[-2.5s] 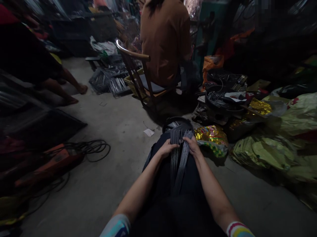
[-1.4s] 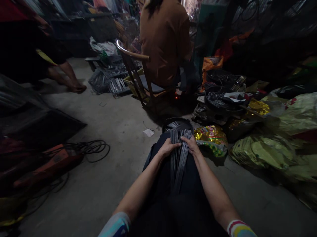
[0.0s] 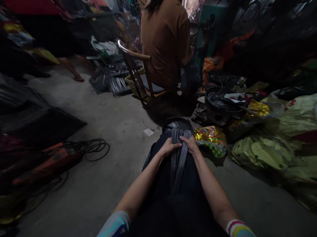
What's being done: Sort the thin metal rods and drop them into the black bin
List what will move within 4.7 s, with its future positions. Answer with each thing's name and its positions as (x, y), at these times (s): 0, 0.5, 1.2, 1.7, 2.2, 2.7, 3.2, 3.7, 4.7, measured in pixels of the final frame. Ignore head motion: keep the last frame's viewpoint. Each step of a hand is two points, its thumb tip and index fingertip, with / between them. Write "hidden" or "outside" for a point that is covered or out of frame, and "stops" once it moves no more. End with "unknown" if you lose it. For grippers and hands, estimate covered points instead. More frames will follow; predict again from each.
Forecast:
right hand: (181, 137)/(182, 132) (182, 137)/(183, 133) (182, 137)/(184, 134) (183, 137)/(185, 135) (181, 136)/(183, 131) (182, 137)/(183, 134) (181, 137)/(182, 134) (179, 143)/(179, 141) (180, 144)/(181, 143)

